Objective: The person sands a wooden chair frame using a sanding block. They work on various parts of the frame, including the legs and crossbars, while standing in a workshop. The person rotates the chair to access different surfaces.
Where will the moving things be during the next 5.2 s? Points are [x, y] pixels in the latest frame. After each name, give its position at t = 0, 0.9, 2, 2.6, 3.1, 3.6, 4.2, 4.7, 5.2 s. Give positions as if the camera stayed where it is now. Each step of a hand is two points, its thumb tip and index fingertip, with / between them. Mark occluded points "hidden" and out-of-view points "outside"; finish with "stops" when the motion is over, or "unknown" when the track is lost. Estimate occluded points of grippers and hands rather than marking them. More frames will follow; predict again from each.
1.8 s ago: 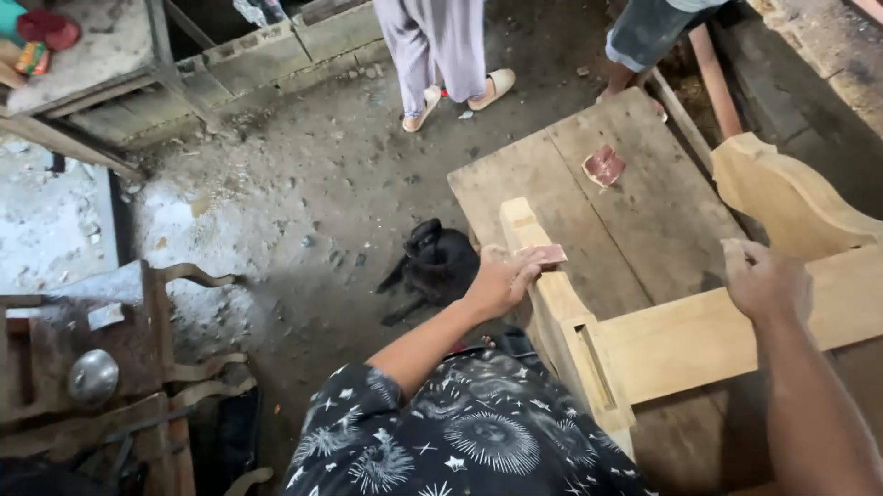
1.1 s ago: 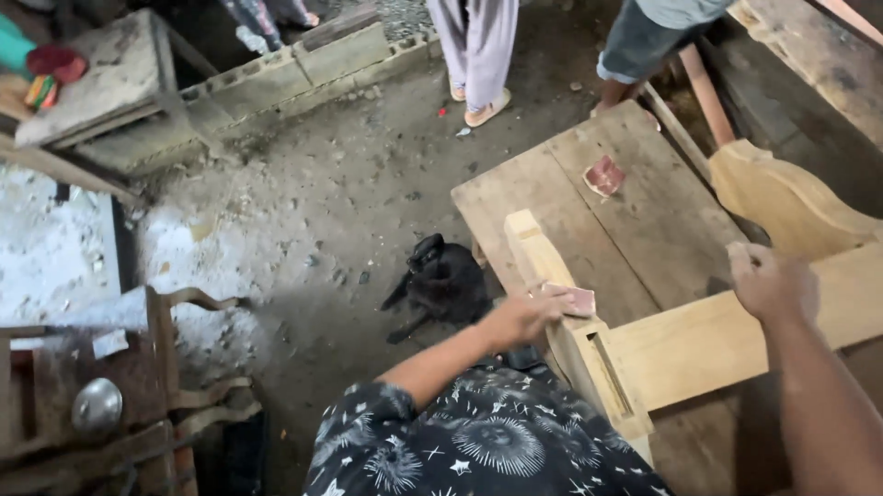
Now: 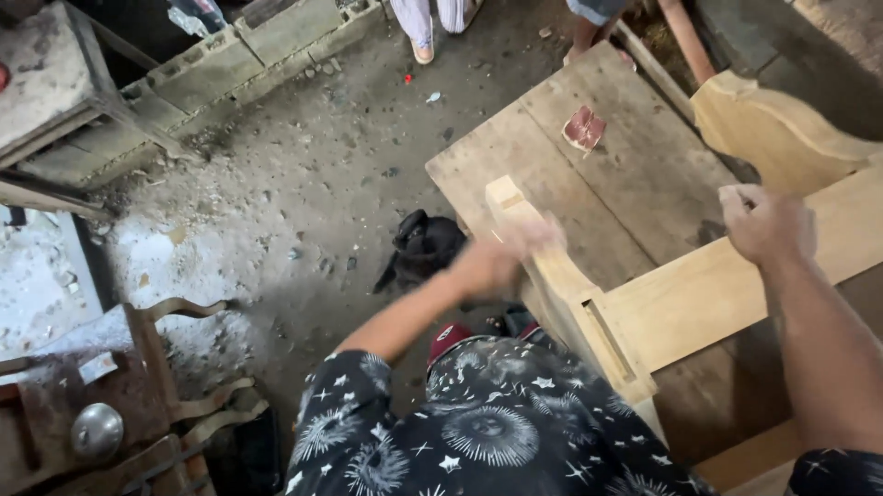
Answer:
reddish sanding block: [538, 236] [592, 273] [550, 215] [586, 268] [598, 269] [574, 272] [597, 277] [611, 280] [598, 280]
light wooden chair frame: [738, 282] [740, 283] [749, 277] [743, 276] [741, 272] [749, 267] stops
left hand: [518, 280]/[554, 240] [579, 285]/[614, 278] [546, 224]/[558, 219] [575, 277]/[606, 272] [586, 275]/[620, 271] [565, 272]/[595, 282] [584, 289]/[607, 286] [593, 285]/[641, 284] [582, 288]/[565, 307]
right hand: [729, 191]/[727, 191] [729, 189]/[723, 210] [734, 191]/[723, 210] [729, 189]/[722, 206] [732, 188]/[723, 201] [722, 187]/[718, 197] [723, 186]/[718, 196] stops

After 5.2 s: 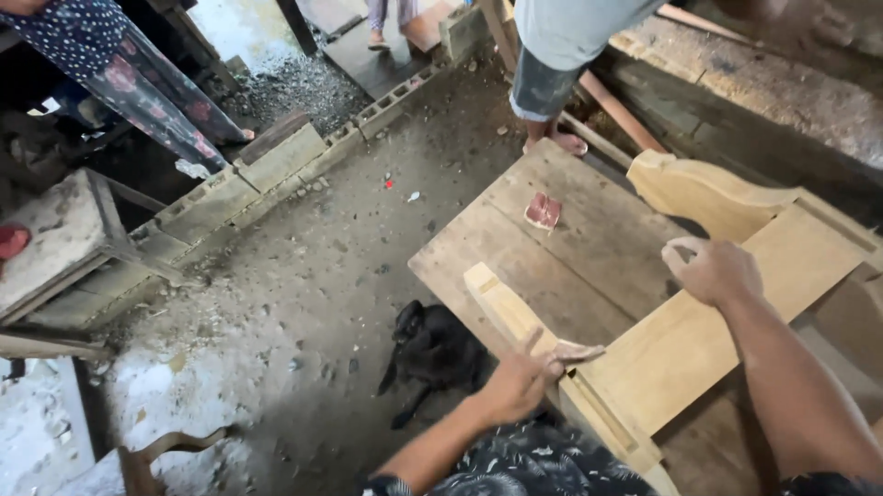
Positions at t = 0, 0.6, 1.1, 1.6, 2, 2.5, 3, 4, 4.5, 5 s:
reddish sanding block: [574, 353] [566, 357] [560, 360] [565, 352] [547, 339] [549, 345] [560, 338] [564, 338] [566, 363] [572, 338]
light wooden chair frame: [717, 317] [718, 320] [717, 324] [714, 328] [709, 332] [713, 325] [704, 334] [722, 320] stops
left hand: [560, 363]/[551, 383] [551, 375]/[553, 404] [542, 376]/[525, 407] [549, 371]/[533, 401] [534, 351]/[516, 377] [533, 361]/[569, 368] [545, 356]/[567, 358] [549, 347]/[573, 347] [554, 377]/[584, 366] [558, 351]/[578, 344]
right hand: [669, 251]/[667, 250] [667, 249]/[674, 229] [668, 251]/[674, 232] [669, 249]/[673, 235] [668, 250]/[673, 236] [671, 254]/[674, 243] [669, 250]/[675, 239] [678, 252]/[677, 245] [675, 252]/[674, 245] [666, 257]/[673, 265]

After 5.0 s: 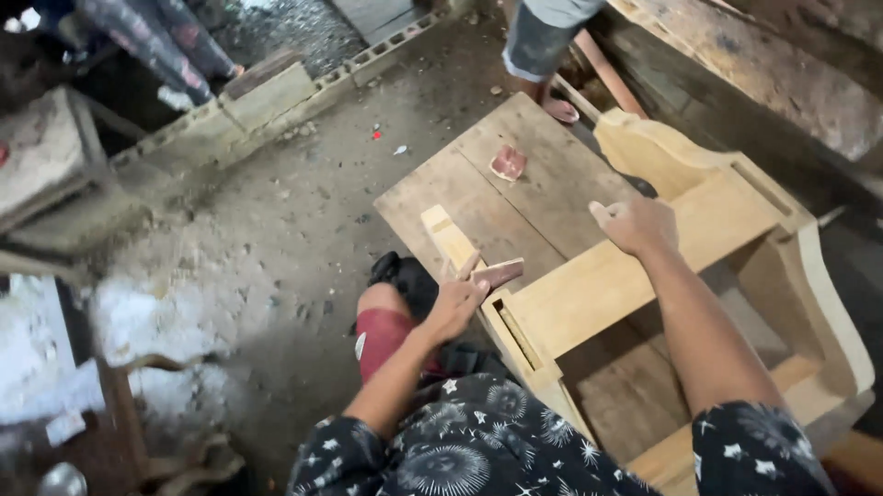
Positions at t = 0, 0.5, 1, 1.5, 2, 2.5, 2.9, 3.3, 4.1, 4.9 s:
reddish sanding block: [498, 273] [477, 284] [473, 269] [481, 285] [488, 281] [476, 281] [488, 267] [491, 268] [490, 279] [497, 280]
left hand: [482, 282]/[504, 279] [473, 304]/[478, 320] [465, 280]/[469, 286] [492, 292]/[494, 270] [487, 294]/[513, 294] [467, 289]/[473, 299] [480, 277]/[501, 272] [483, 275]/[487, 281] [480, 284]/[494, 293] [492, 281]/[490, 312]

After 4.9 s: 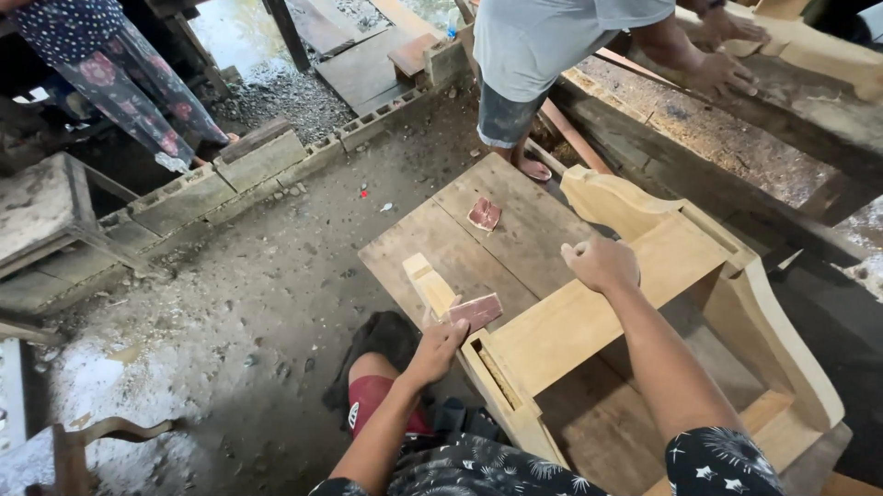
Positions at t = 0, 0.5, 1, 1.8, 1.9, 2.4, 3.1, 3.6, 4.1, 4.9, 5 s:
reddish sanding block: [475, 311] [461, 321] [472, 313] [472, 318] [474, 309] [461, 324] [465, 320] [454, 323] [467, 318] [466, 328] [460, 330]
left hand: [469, 312]/[469, 344] [449, 323]/[463, 321] [466, 321]/[468, 338] [461, 333]/[460, 352] [467, 321]/[464, 337] [456, 336]/[441, 365] [466, 333]/[473, 356] [450, 338]/[446, 355] [463, 327]/[474, 317] [471, 325]/[483, 327] [475, 325]/[469, 351]

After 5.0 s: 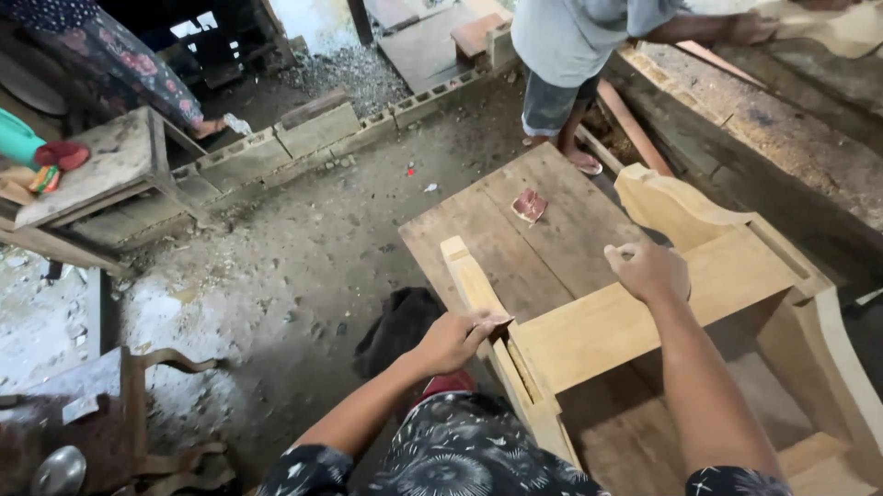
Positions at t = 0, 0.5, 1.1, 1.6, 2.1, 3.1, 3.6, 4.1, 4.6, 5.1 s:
reddish sanding block: [491, 320] [511, 304] [498, 318] [492, 303] [487, 271] [481, 285] [475, 274] [489, 304] [495, 316] [483, 284]
left hand: [507, 317]/[498, 341] [512, 318]/[524, 314] [488, 326]/[488, 350] [487, 325]/[483, 326] [491, 284]/[506, 279] [459, 311]/[457, 319] [471, 281]/[481, 269] [490, 303]/[486, 316] [480, 318]/[500, 317] [477, 293]/[497, 291]

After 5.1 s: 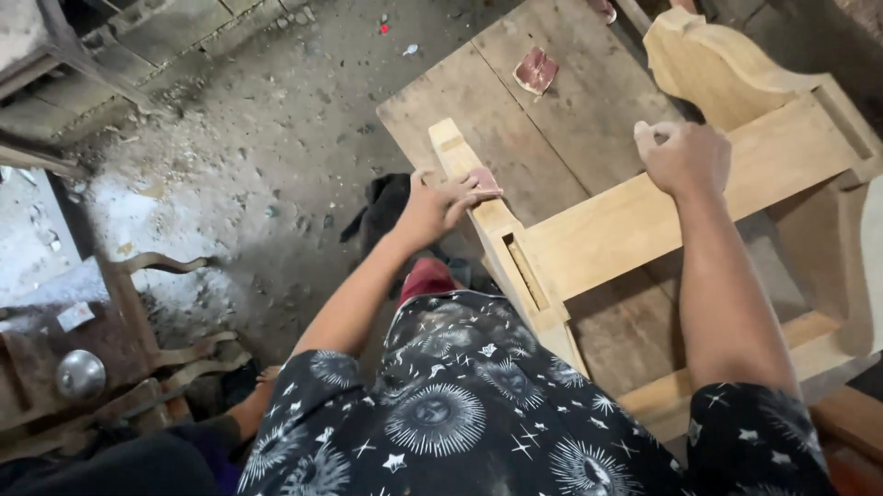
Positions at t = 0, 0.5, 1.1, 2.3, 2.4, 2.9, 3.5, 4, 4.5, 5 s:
reddish sanding block: [480, 185] [465, 172] [443, 123] [447, 110] [444, 112] [434, 118] [441, 125] [452, 115] [453, 110] [440, 133]
light wooden chair frame: [684, 200] [686, 200] [679, 201] [672, 212] [674, 208] [680, 208] [673, 208] [670, 209] [669, 208] [659, 213]
left hand: [474, 196]/[497, 192] [454, 193]/[471, 171] [440, 131]/[462, 119] [441, 110]/[474, 107] [440, 122]/[468, 110] [424, 126]/[453, 119] [426, 141]/[444, 130] [443, 120]/[471, 112] [442, 119]/[471, 106] [424, 151]/[445, 131]

